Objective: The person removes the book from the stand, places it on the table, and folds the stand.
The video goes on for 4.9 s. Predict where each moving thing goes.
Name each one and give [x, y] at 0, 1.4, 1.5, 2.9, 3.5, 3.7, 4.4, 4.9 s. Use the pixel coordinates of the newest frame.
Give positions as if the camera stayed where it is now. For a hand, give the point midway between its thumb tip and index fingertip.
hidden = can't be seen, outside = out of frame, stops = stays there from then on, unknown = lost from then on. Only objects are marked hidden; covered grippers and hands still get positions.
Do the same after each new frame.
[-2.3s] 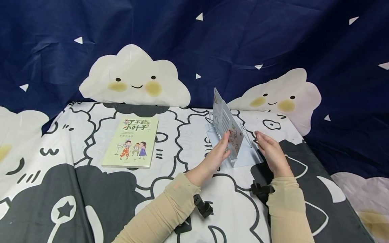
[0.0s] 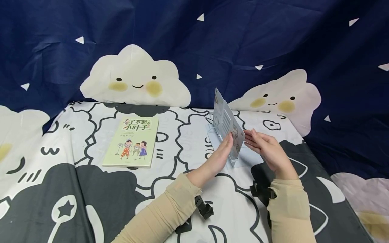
light blue folding book stand: [230, 132] [236, 130] [238, 131] [241, 137] [239, 140] stops
left hand: [235, 134] [239, 142] unknown
right hand: [252, 131] [269, 125] [271, 125] [278, 142] [270, 149] [269, 152] stops

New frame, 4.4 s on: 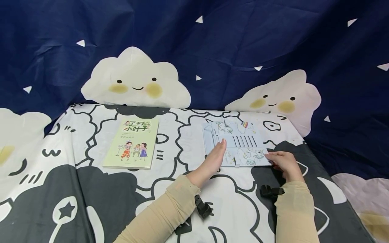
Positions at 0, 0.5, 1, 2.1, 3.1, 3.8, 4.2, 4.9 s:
left hand: [228, 140] [225, 137] [218, 132] [225, 153] [226, 158] [225, 160] [226, 157] [233, 159]

